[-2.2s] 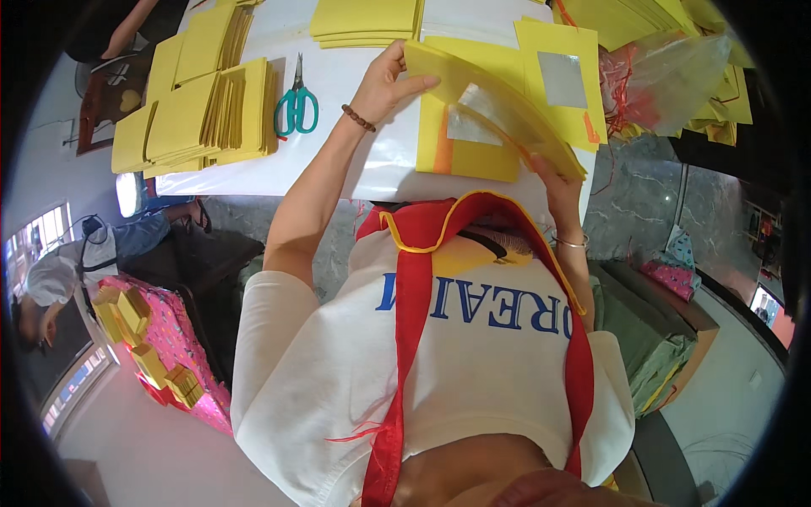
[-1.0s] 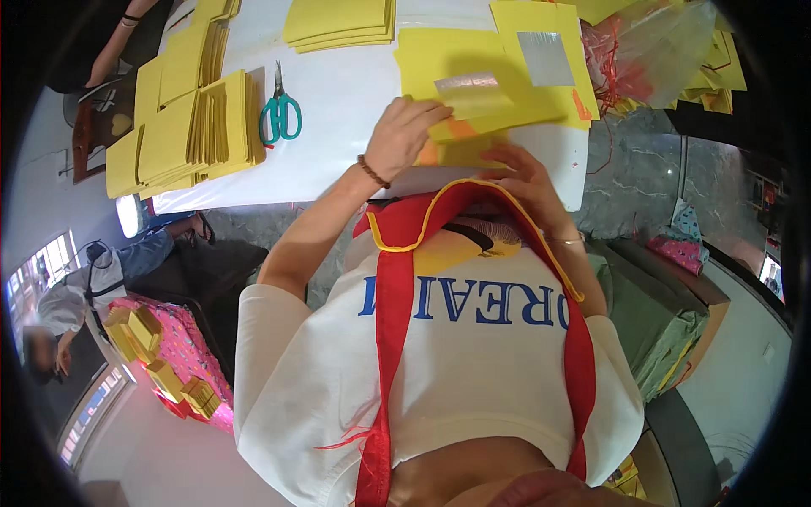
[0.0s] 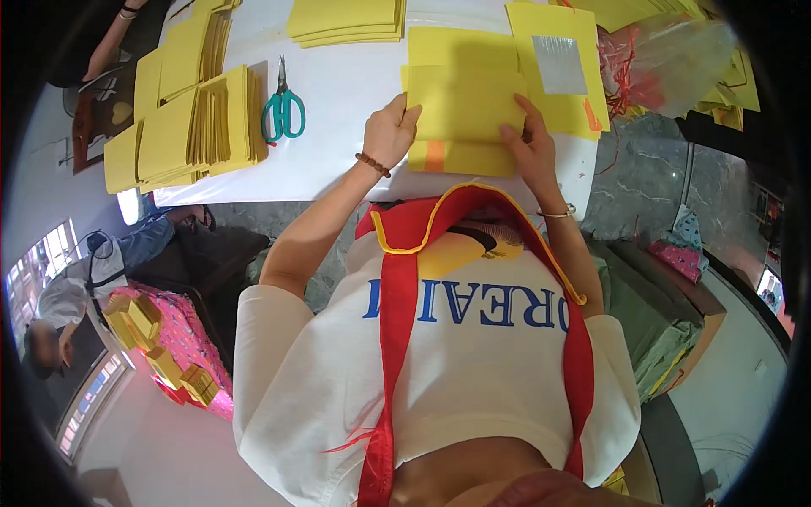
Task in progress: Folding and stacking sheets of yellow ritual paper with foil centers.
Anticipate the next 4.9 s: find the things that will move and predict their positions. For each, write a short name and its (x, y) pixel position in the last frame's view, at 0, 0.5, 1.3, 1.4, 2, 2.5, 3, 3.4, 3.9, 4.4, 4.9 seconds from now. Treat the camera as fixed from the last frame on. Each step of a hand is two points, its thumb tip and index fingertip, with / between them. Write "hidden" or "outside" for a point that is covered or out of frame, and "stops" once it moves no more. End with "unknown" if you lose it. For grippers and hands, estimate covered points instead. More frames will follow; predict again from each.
yellow foil paper bundle: (465, 104) (460, 102) (461, 102) (461, 102) (458, 98) outside (353, 4) (351, 3) (347, 9) stops
left hand: (417, 108)/(408, 117) (414, 104)/(408, 105) (480, 141)/(484, 100) (480, 141)/(484, 100) (464, 131)/(478, 101) (349, 7)/outside (342, 35)/(362, 6) (345, 39)/(362, 1) (408, 94)/(395, 62) (417, 116)/(397, 84) (436, 164)/(445, 143)
right hand: (504, 127)/(514, 100) (499, 116)/(503, 99) (488, 133)/(502, 105) (485, 140)/(500, 109) (505, 145)/(508, 115) (484, 155)/(492, 125) (481, 153)/(480, 131) (482, 151)/(481, 128) (483, 151)/(491, 124) (542, 128)/(528, 107) (509, 145)/(500, 128)

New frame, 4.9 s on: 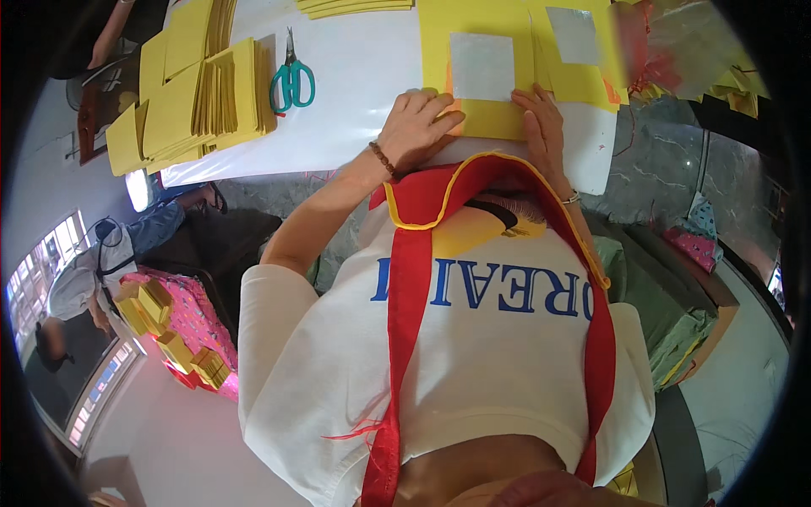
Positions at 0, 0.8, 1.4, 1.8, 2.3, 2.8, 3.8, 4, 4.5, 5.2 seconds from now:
yellow foil paper bundle: (479, 67) (479, 67) (479, 64) (479, 64) (482, 64) (481, 98) (479, 77) (480, 79) (478, 76) outside
left hand: (451, 133)/(460, 110) (443, 106)/(448, 99) (443, 94)/(446, 93) (416, 100)/(446, 76) (413, 89)/(445, 77) (434, 131)/(447, 106) (435, 71)/(422, 55) (489, 99)/(491, 63) (484, 110)/(491, 70) outside
right hand: (527, 113)/(516, 97) (539, 114)/(519, 95) (513, 116)/(516, 95) (514, 115)/(517, 95) (519, 115)/(544, 81) (505, 149)/(502, 127) (510, 91)/(525, 72) (508, 93)/(525, 72) (484, 139)/(497, 103) (512, 134)/(539, 104)

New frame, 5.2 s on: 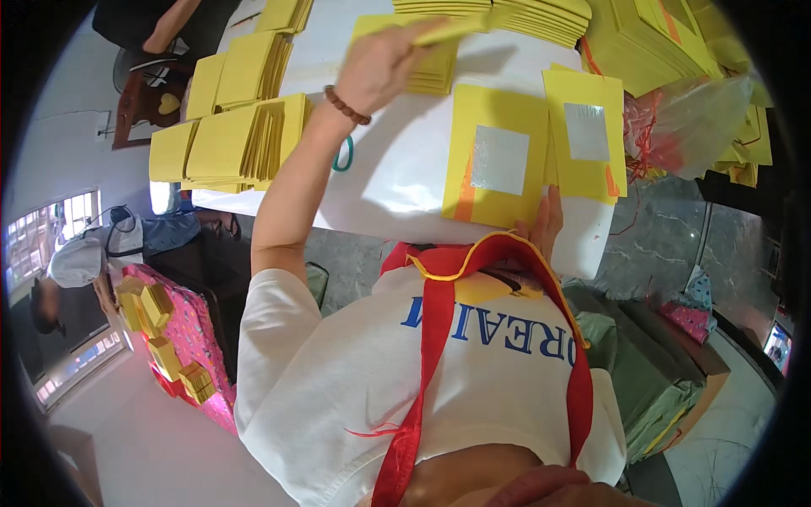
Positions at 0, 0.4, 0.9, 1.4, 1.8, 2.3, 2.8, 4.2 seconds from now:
yellow foil paper bundle: (437, 30) (410, 42) (404, 48) (402, 38) stops
left hand: (432, 56)/(452, 28) (394, 55)/(416, 35) (394, 84)/(410, 49) (399, 80)/(416, 37) (457, 218)/(478, 195) (462, 183)/(461, 181) (461, 176)/(464, 172) (453, 156)/(443, 142)
right hand: (519, 220)/(545, 196) (515, 216)/(533, 190) (512, 214)/(519, 193) (506, 217)/(522, 192) (508, 214)/(522, 192) (535, 199)/(525, 184) (528, 194)/(530, 177) (521, 184)/(534, 164)

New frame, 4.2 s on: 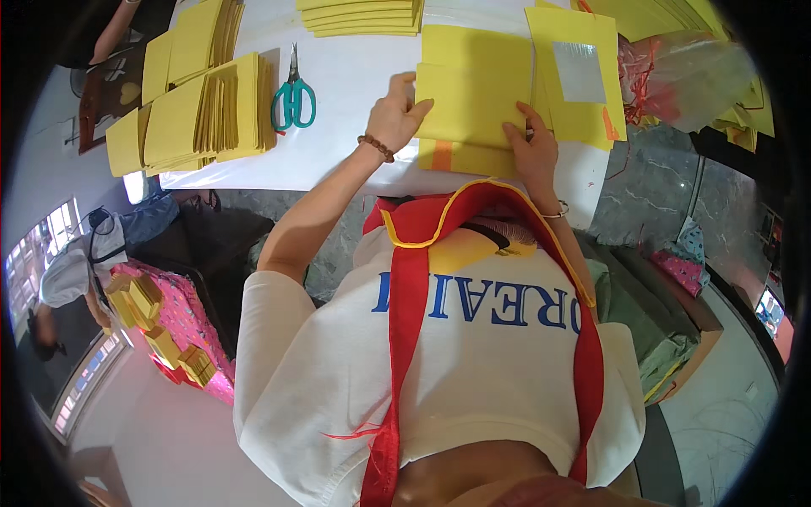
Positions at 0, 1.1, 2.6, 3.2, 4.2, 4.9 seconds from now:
yellow foil paper bundle: (473, 105) (473, 101) outside hidden hidden hidden
yellow foil paper bundle: hidden hidden (477, 98) (476, 97) (476, 93) (470, 126)
left hand: (428, 100)/(416, 85) (467, 128)/(483, 105) (395, 45)/(402, 10) (444, 133)/(441, 131) (440, 128)/(442, 119) (417, 151)/(437, 140)
right hand: (506, 127)/(519, 106) (495, 176)/(511, 142) (485, 169)/(491, 140) (492, 173)/(518, 132) (513, 149)/(529, 125) (501, 175)/(502, 150)

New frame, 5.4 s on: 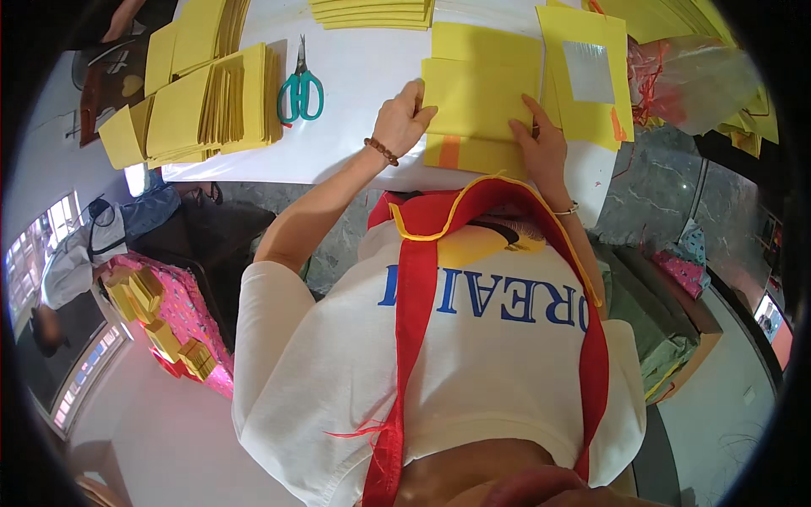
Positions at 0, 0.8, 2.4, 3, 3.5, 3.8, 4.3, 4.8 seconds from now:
yellow foil paper bundle: (480, 100) (477, 103) outside outside hidden hidden hidden hidden
stack of unfolded yellow foil paper: (487, 44) (487, 44) (487, 44) (487, 44) (487, 44) (485, 100) stops
left hand: (432, 110)/(426, 92) (484, 147)/(498, 113) (369, 5)/outside outside (448, 156)/(464, 140) (457, 144)/(458, 103) (451, 105)/(439, 65) (437, 118)/(439, 83)
right hand: (513, 125)/(525, 100) (507, 129)/(518, 105) (495, 177)/(502, 150) (494, 175)/(502, 149) (500, 167)/(502, 145) (525, 141)/(532, 119) (518, 137)/(526, 116) (513, 146)/(521, 121)

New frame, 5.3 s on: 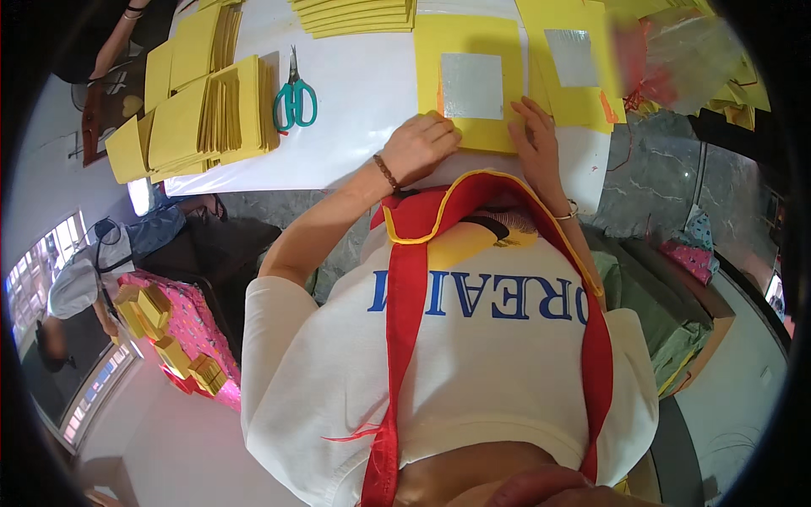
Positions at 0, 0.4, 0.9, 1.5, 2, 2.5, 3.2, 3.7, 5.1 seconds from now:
yellow foil paper bundle: (470, 85) (472, 79) (470, 76) (472, 78) (472, 82) (471, 83) (473, 81) (472, 77) (479, 105)
left hand: (453, 150)/(458, 135) (448, 114)/(446, 114) (449, 108)/(447, 111) (447, 106)/(449, 109) (456, 144)/(477, 123) (448, 158)/(469, 139) (436, 154)/(459, 128) (444, 119)/(447, 109) (443, 130)/(438, 127)
right hand: (513, 126)/(514, 105) (523, 122)/(520, 103) (506, 127)/(522, 101) (507, 128)/(521, 99) (509, 131)/(519, 101) (510, 131)/(518, 102) (511, 125)/(518, 102) (509, 126)/(515, 102) (506, 143)/(508, 123)

